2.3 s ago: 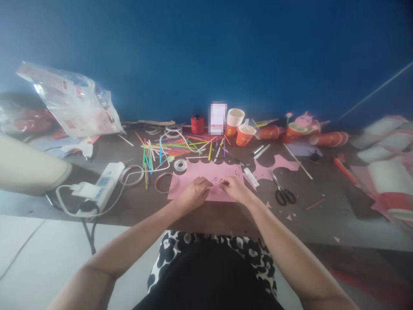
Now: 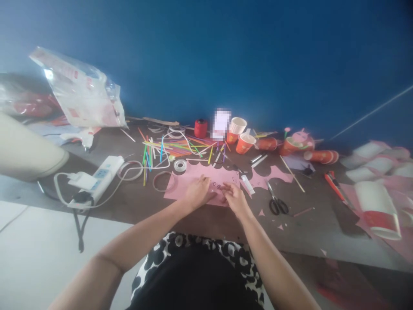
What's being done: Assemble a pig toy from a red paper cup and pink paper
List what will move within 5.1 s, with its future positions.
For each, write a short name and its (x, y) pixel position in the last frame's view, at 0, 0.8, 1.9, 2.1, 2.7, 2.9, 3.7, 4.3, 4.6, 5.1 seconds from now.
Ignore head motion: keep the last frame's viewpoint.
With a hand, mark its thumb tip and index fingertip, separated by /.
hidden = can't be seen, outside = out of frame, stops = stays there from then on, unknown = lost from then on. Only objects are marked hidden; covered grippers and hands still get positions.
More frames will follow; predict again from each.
small pink paper strip: (217, 191) (215, 186) (212, 183) (213, 181) stops
left hand: (214, 192)/(211, 183) (216, 184)/(207, 189) (213, 183)/(206, 188) stops
right hand: (223, 190)/(222, 183) (214, 188)/(218, 193) (214, 182)/(217, 188) (217, 182)/(219, 179) (218, 184)/(215, 182) (217, 184)/(215, 183) (216, 185)/(215, 185) (218, 183)/(215, 183) (219, 183)/(216, 184) (217, 182)/(220, 176)

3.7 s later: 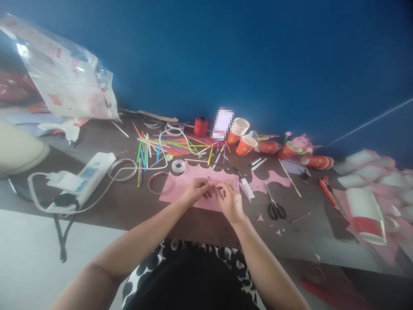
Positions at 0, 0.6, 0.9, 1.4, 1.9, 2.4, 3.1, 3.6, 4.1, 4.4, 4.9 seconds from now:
right hand: (218, 189)/(216, 189) (219, 187)/(217, 187) (220, 188)/(217, 188) (219, 186)/(222, 179) (216, 186)/(218, 185) (217, 187)/(217, 181) (218, 188)/(213, 186) (221, 188)/(216, 189) (220, 188)/(218, 187) (218, 186)/(218, 184) (217, 189)/(215, 184)

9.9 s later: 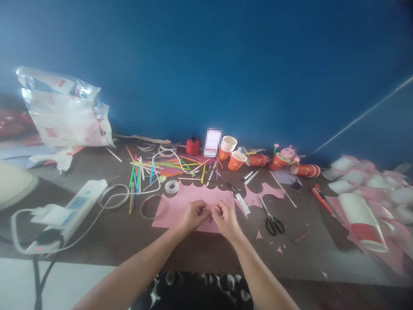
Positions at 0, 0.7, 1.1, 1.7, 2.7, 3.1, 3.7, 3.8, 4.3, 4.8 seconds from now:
small pink paper strip: (210, 208) (212, 207) (212, 207) (210, 206) (210, 205) (211, 202) (210, 204) (210, 204) (210, 202) (211, 199)
left hand: (210, 209)/(207, 214) (212, 207)/(210, 212) (212, 209)/(210, 212) (212, 206)/(209, 209) (210, 202)/(208, 210) (208, 201)/(207, 206) (209, 201)/(209, 207) (209, 201)/(209, 207) (208, 200)/(209, 206) (210, 202)/(211, 207)
right hand: (214, 209)/(215, 213) (213, 211)/(216, 216) (214, 209)/(216, 215) (213, 207)/(213, 210) (213, 209)/(215, 213) (216, 206)/(213, 202) stops

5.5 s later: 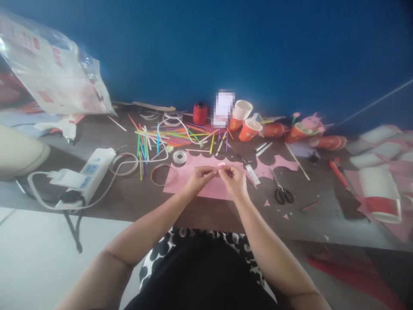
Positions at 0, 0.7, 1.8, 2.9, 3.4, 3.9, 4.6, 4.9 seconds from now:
small pink paper strip: (219, 167) (217, 167) (215, 171) (215, 174) (217, 175) stops

